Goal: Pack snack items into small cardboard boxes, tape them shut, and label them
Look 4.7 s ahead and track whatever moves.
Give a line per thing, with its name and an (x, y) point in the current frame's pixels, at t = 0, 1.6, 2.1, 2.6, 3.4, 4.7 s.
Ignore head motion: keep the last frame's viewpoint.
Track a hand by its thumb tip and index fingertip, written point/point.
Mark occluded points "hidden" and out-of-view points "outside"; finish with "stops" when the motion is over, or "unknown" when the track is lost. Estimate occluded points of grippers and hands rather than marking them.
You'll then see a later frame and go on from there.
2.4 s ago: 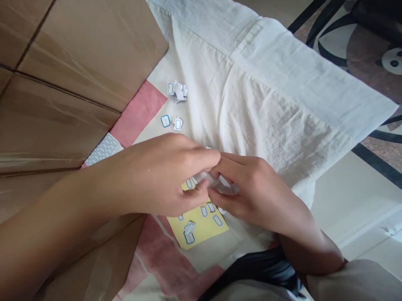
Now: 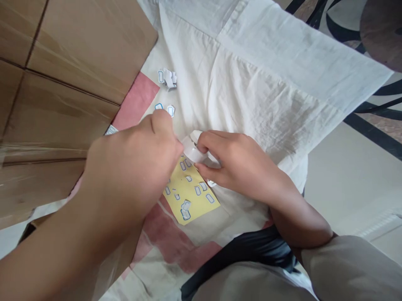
small white tape dispenser: (202, 156) (200, 168) (200, 174) (196, 165) (182, 175) (194, 175)
right hand: (201, 161)/(202, 158) (214, 165)/(206, 161) (186, 180)/(183, 159) (177, 156)/(179, 133) (167, 170)/(162, 121) (181, 160)/(174, 127)

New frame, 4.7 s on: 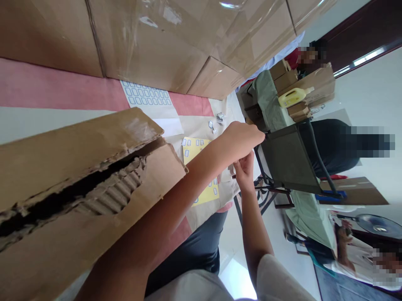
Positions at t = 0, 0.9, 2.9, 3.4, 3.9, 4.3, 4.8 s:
left hand: (237, 148)/(246, 149) (237, 142)/(244, 147) (262, 173)/(266, 169) unknown

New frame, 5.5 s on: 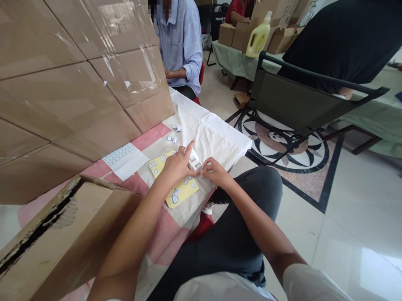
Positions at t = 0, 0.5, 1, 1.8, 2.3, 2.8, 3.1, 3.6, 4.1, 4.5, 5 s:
left hand: (197, 173)/(193, 142) (198, 170)/(193, 142) (197, 173)/(193, 142) (200, 156)/(202, 154) (191, 147)/(196, 149) (193, 149)/(198, 150) stops
right hand: (201, 172)/(205, 166) (203, 175)/(204, 166) (207, 171)/(206, 161) (210, 160)/(212, 158) (203, 173)/(202, 166) (202, 168)/(197, 168) (202, 168)/(197, 168) (201, 167)/(197, 168) (202, 168)/(198, 169) (202, 169)/(198, 164) (202, 168)/(197, 168)

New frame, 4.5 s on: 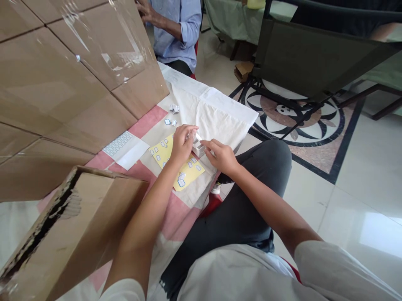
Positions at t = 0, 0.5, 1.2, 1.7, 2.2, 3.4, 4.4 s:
strip of clear tape: hidden hidden (204, 154) (207, 157) (207, 157) (217, 149) (216, 148)
left hand: (195, 129)/(200, 130) (195, 129)/(200, 130) (195, 129)/(200, 130) (196, 130)/(200, 130) (197, 131)/(200, 129) (203, 145)/(199, 138) (201, 148)/(200, 141)
right hand: (206, 149)/(200, 145) (205, 149)/(200, 149) (207, 156)/(203, 156) (212, 161)/(209, 163) (213, 163)/(212, 163) (228, 154)/(227, 153) (231, 153)/(230, 152)

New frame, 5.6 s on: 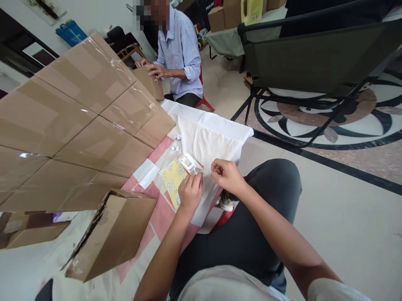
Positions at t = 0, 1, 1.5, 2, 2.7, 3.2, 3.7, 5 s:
small cardboard box with torn flaps: (114, 232) (114, 232) (114, 232) (114, 232) (116, 226) (122, 242) (125, 239) (119, 245)
strip of clear tape: (207, 172) (192, 184) (172, 219) (168, 227) outside (80, 278) (95, 253) (86, 257)
left hand: (201, 179)/(203, 175) (181, 195)/(179, 188) (175, 222)/(182, 224) (160, 248)/(166, 243) outside/(107, 297) (65, 297)/(83, 284) (71, 274)/(85, 259) (120, 230)/(126, 227)
right hand: (214, 173)/(213, 173) (210, 176)/(209, 176) (177, 215)/(174, 216) (173, 210)/(168, 208) (119, 219)/(98, 201) (140, 240)/(125, 216) (143, 238)/(128, 215) (144, 238)/(128, 215)

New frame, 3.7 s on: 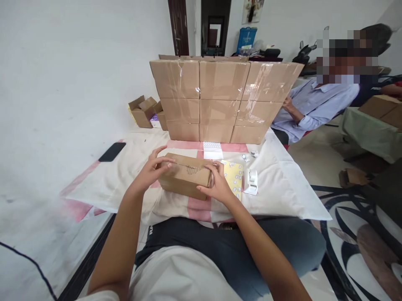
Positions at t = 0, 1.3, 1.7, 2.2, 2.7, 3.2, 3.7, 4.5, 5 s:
small cardboard box with torn flaps: (185, 175) (183, 174) (181, 174) (182, 175) (181, 175) (181, 175) (181, 174) (179, 174) (178, 172)
left hand: (172, 164)/(174, 163) (206, 173)/(208, 174) (205, 169)/(207, 169) (205, 170)/(207, 170) (204, 170)/(206, 169) (203, 174)/(207, 172) (204, 171)/(206, 171) (205, 176)/(205, 175) (208, 175)/(208, 173)

